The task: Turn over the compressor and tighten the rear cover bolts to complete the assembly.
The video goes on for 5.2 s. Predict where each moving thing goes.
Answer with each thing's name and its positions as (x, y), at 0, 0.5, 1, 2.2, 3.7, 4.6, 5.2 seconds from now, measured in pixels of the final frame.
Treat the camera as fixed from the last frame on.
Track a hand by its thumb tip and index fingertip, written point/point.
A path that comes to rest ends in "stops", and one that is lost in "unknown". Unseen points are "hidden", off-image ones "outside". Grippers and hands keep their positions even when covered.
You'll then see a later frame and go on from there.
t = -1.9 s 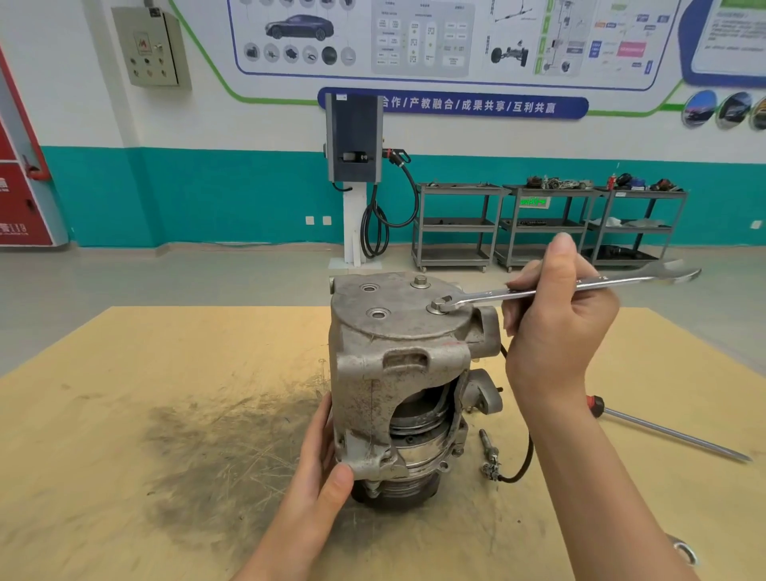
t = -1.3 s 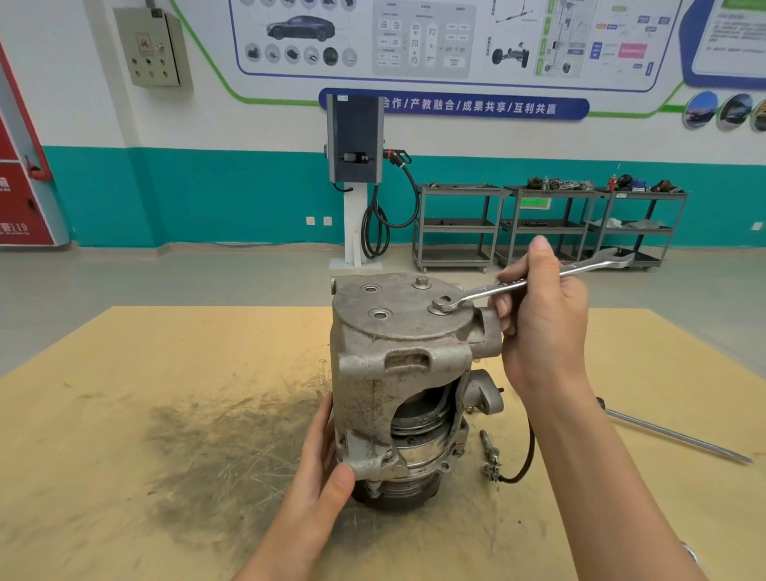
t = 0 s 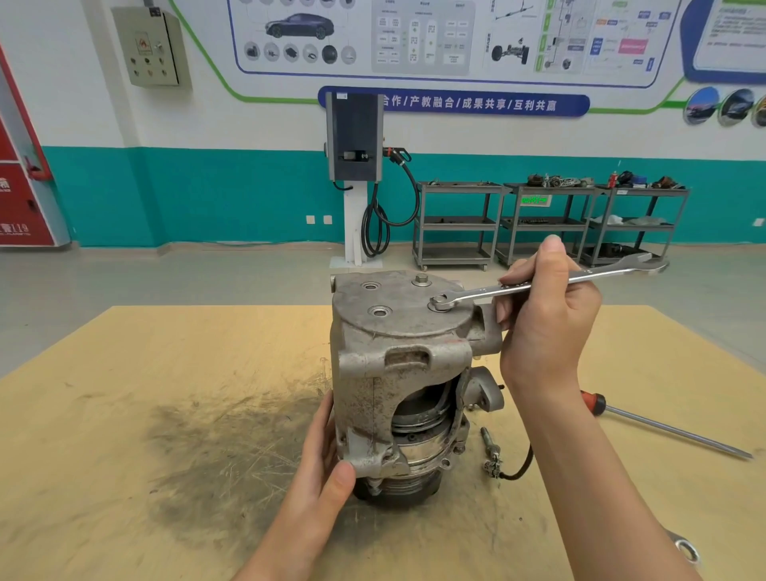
open-end wrench: (551, 281) (560, 286) (578, 249) (535, 445) stops
hex-head cover bolt: hidden hidden hidden (492, 452) (446, 282) stops
left hand: (357, 461)/(336, 391) (358, 460)/(337, 390) (349, 498)/(340, 391) (332, 440)/(325, 437) (416, 523)/(319, 389) (418, 525)/(329, 387) (413, 517)/(328, 389)
right hand: (547, 239)/(498, 284) (564, 242)/(503, 285) (568, 200)/(522, 255) (479, 425)/(519, 446) (425, 247)/(449, 281) (440, 273)/(422, 272) (441, 264)/(422, 266)

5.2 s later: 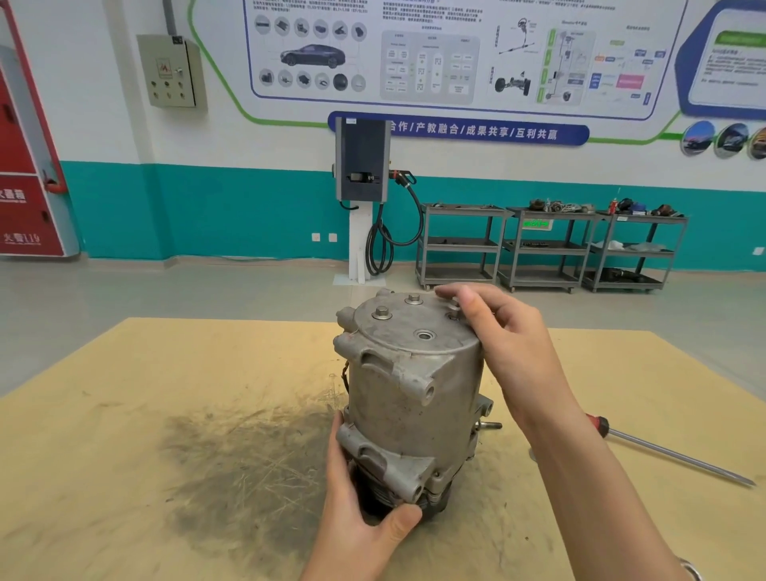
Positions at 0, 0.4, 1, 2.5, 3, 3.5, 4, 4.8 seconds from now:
offset box-end wrench: (689, 569) (689, 569) (689, 569) (689, 569) (689, 569) hidden hidden (636, 520)
left hand: (428, 527)/(343, 403) (430, 521)/(348, 401) (428, 529)/(350, 402) (427, 522)/(350, 401) (425, 523)/(351, 402) (428, 517)/(355, 406) (425, 519)/(352, 405) (424, 530)/(328, 408)
right hand: (456, 288)/(437, 289) (446, 292)/(442, 296) (453, 300)/(439, 297) (439, 299)/(449, 300) (437, 297)/(446, 306) (447, 299)/(433, 301) (437, 301)/(444, 298) (559, 438)/(588, 452)

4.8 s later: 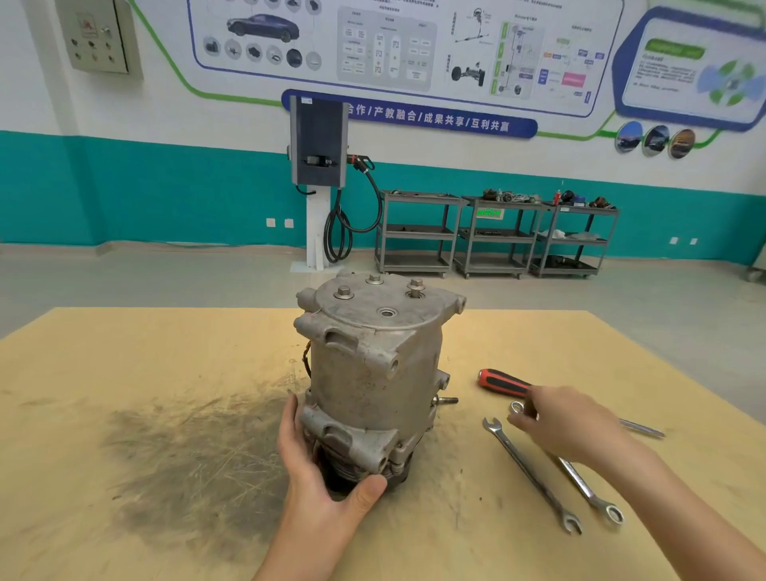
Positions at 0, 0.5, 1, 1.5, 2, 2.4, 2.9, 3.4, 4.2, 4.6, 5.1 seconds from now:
offset box-end wrench: (571, 472) (553, 434) (507, 276) (482, 264) (493, 201) (488, 230) (469, 241) (421, 245) (479, 299) (238, 278) (413, 244)
right hand: (508, 407)/(532, 417) (546, 424)/(551, 436) (521, 293)/(493, 266) (496, 274)/(476, 256) (504, 192)/(483, 209) (497, 222)/(479, 227) (472, 238)/(463, 242) (428, 237)/(424, 246) (520, 294)/(496, 294) (259, 316)/(290, 296) (413, 240)/(422, 244)

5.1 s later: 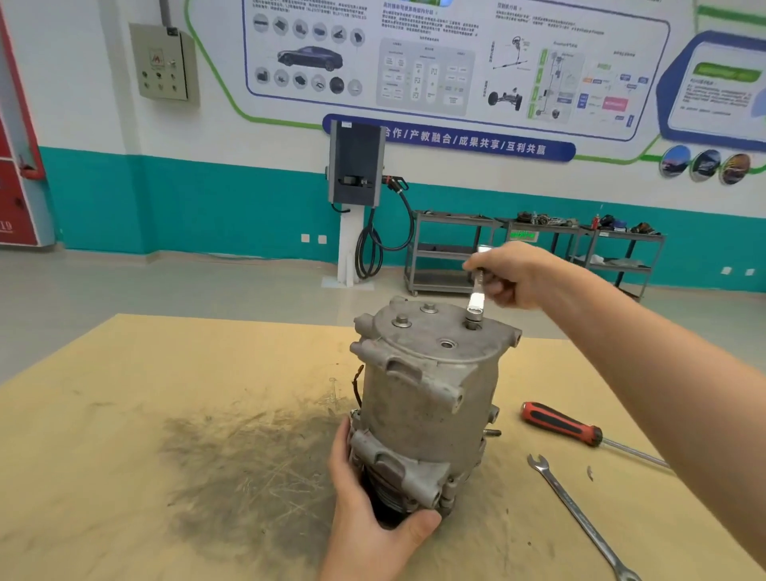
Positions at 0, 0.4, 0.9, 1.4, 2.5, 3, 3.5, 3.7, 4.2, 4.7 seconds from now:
offset box-end wrench: (480, 280) (594, 348) (399, 284) (543, 296) (531, 288) (603, 374) (411, 288) (486, 287) (586, 392) (433, 287)
hex-head cover bolt: (473, 320) (475, 322) (471, 321) (469, 320) (473, 322) (479, 332) (470, 331) (474, 328) (497, 338) (468, 327)
left hand: (449, 537)/(348, 412) (446, 530)/(348, 412) (446, 546)/(354, 410) (444, 537)/(355, 415) (440, 533)/(356, 422) (416, 486)/(349, 407) (413, 480)/(349, 404) (419, 499)/(355, 409) (402, 472)/(351, 410) (402, 486)/(356, 414)
right hand: (463, 268)/(473, 273) (682, 330)/(668, 354) (316, 256)/(343, 256) (578, 275)/(579, 297) (542, 259)/(547, 289) (672, 385)/(623, 382) (341, 247)/(350, 259) (475, 259)/(480, 275) (662, 394)/(587, 404) (382, 240)/(397, 251)

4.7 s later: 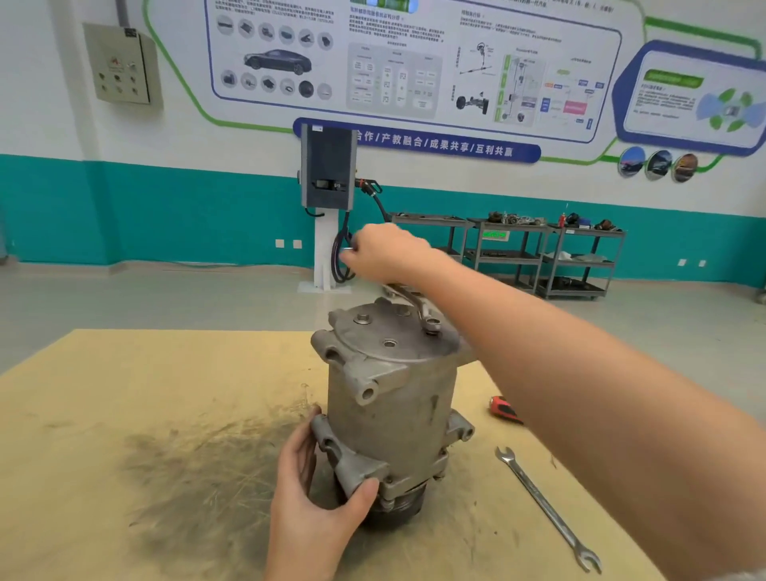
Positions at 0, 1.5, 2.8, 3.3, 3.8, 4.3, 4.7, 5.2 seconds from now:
offset box-end wrench: (397, 289) (464, 291) (464, 289) (529, 319) (499, 302) (515, 311) (519, 316) (514, 310)
left hand: (371, 485)/(323, 417) (382, 499)/(329, 419) (383, 491)/(326, 424) (370, 489)/(320, 420) (369, 486)/(322, 420) (371, 489)/(320, 419) (369, 481)/(319, 419) (381, 490)/(320, 416)
right hand: (345, 244)/(361, 255) (465, 261)/(476, 276) (466, 264)/(481, 277) (585, 292)/(602, 334) (532, 269)/(537, 301) (566, 283)/(572, 323) (570, 289)/(573, 326) (565, 277)/(561, 316)

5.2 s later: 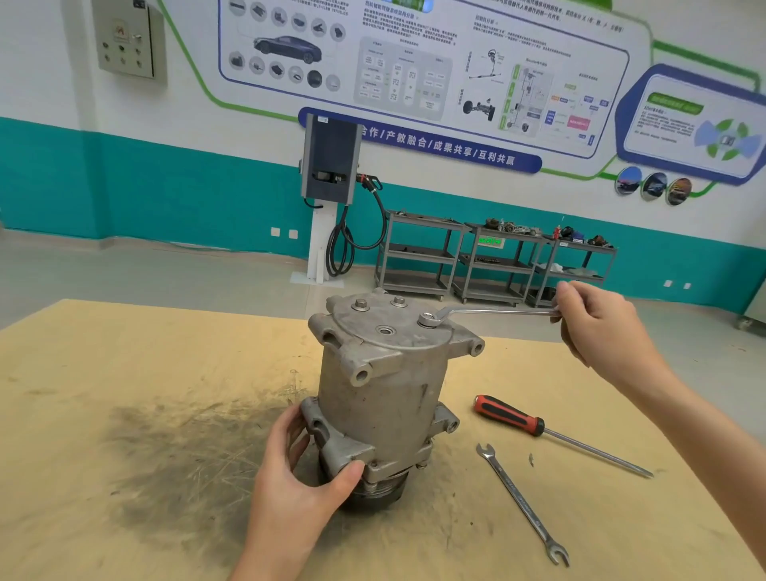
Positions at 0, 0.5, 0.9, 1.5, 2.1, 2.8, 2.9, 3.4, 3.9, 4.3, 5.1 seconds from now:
offset box-end wrench: (506, 310) (503, 309) (507, 314) (503, 311) (508, 313) (539, 349) (551, 407) (551, 469) stops
hex-head cover bolt: hidden hidden hidden hidden hidden hidden hidden (441, 422) (441, 422) (440, 417) (436, 300)
left hand: (365, 473)/(309, 400) (355, 465)/(307, 402) (358, 464)/(313, 406) (355, 466)/(313, 405) (358, 466)/(309, 399) (359, 468)/(310, 402) (365, 475)/(310, 403) (418, 530)/(336, 446) (401, 477)/(322, 406) (351, 450)/(349, 433) (400, 494)/(325, 396)
right hand: (556, 282)/(550, 320) (549, 283)/(547, 317) (557, 289)/(554, 320) (551, 285)/(544, 313) (556, 290)/(551, 314) (589, 346)/(581, 359) (600, 403)/(592, 415) (616, 446)/(622, 474) (439, 424)/(435, 403) (431, 419)/(423, 403) (432, 289)/(432, 291)

